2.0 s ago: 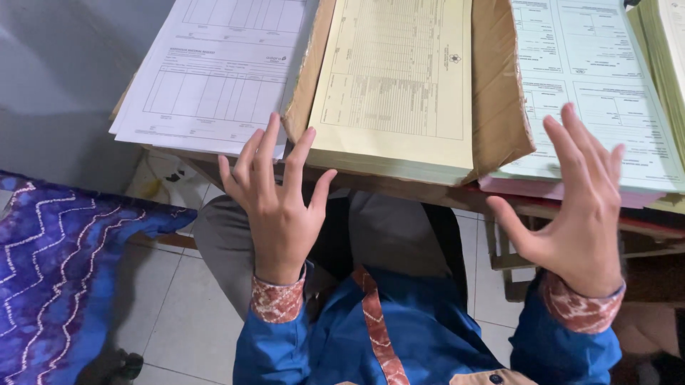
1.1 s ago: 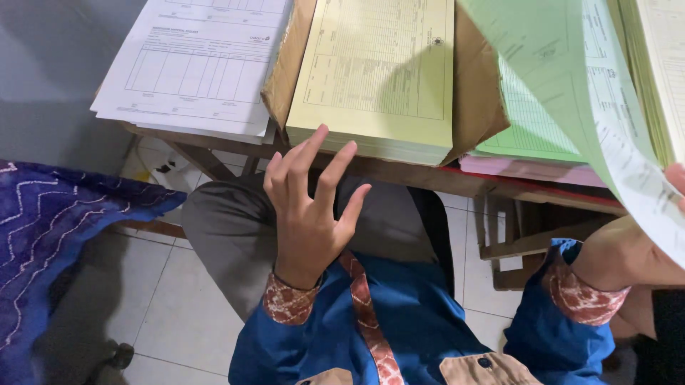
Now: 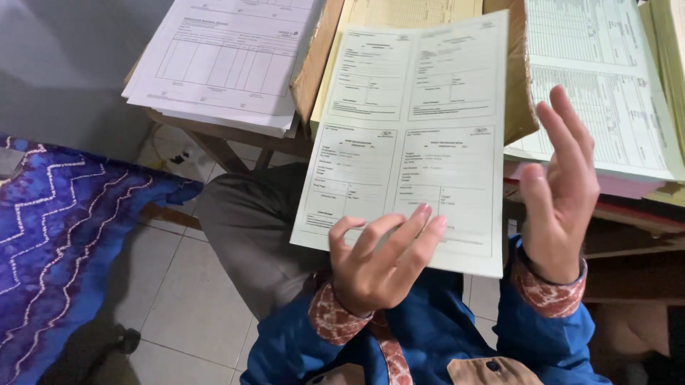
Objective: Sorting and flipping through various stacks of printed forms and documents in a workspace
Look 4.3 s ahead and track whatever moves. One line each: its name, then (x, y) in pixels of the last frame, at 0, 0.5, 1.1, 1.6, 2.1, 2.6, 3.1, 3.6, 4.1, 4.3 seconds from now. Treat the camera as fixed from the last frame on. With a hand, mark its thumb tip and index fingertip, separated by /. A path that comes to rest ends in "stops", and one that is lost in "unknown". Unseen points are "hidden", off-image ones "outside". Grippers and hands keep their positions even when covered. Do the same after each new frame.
green four-panel form: (405, 128) (407, 61) (397, 41) stops
white material request form: (233, 27) (233, 27) (233, 27) (233, 27) (233, 27) (233, 27) (229, 46) (320, 34) (368, 47) (372, 53)
left hand: (439, 218)/(438, 221) (415, 155)/(431, 125) (375, 138)/(349, 67) (343, 129)/(331, 69) (341, 135)/(331, 97) (230, 133)/(242, 108) (200, 114)/(212, 99) (351, 124)/(351, 109) (404, 150)/(411, 144) (404, 146)/(413, 139)
right hand: (536, 162)/(546, 105) (463, 174)/(495, 112) (454, 148)/(505, 81) (433, 147)/(507, 69) (435, 147)/(508, 72) (433, 150)/(504, 67) (433, 149)/(504, 65) (425, 147)/(494, 66) (417, 169)/(477, 59) (420, 165)/(476, 55)

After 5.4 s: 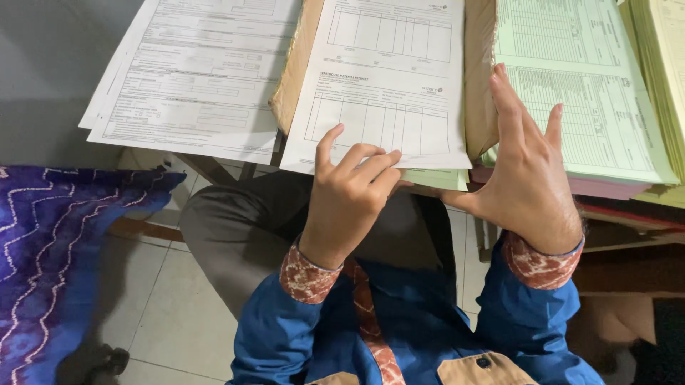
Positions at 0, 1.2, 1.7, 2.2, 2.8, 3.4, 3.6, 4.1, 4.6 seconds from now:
white material request form: (383, 70) (381, 91) (380, 97) (382, 90) (380, 85) (387, 82) (374, 90) stops
left hand: (401, 160)/(391, 175) (392, 192)/(397, 201) (404, 209)/(402, 215) (396, 186)/(401, 195) (383, 204)/(388, 157) (295, 157)/(299, 44) (301, 175)/(292, 64) (300, 187)/(284, 98) (306, 188)/(294, 101)
right hand: (437, 193)/(498, 77) (431, 206)/(501, 78) (433, 214)/(499, 78) (432, 221)/(494, 78) (423, 215)/(497, 81) (419, 209)/(498, 133) (409, 221)/(487, 136) (395, 208)/(468, 137) (402, 213)/(473, 139)

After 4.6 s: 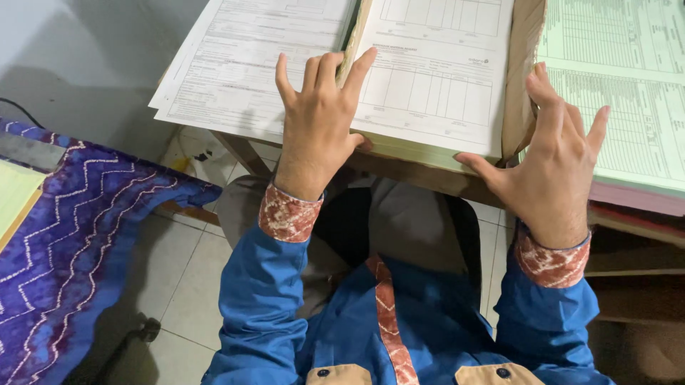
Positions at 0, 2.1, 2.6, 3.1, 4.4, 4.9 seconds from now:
yellow table form: hidden hidden hidden (646, 56) (483, 42) (546, 32)
left hand: (363, 137)/(368, 48) (402, 182)/(402, 143) (401, 183)/(399, 144) (413, 185)/(413, 146) (445, 180)/(460, 151) (461, 185)/(476, 150)

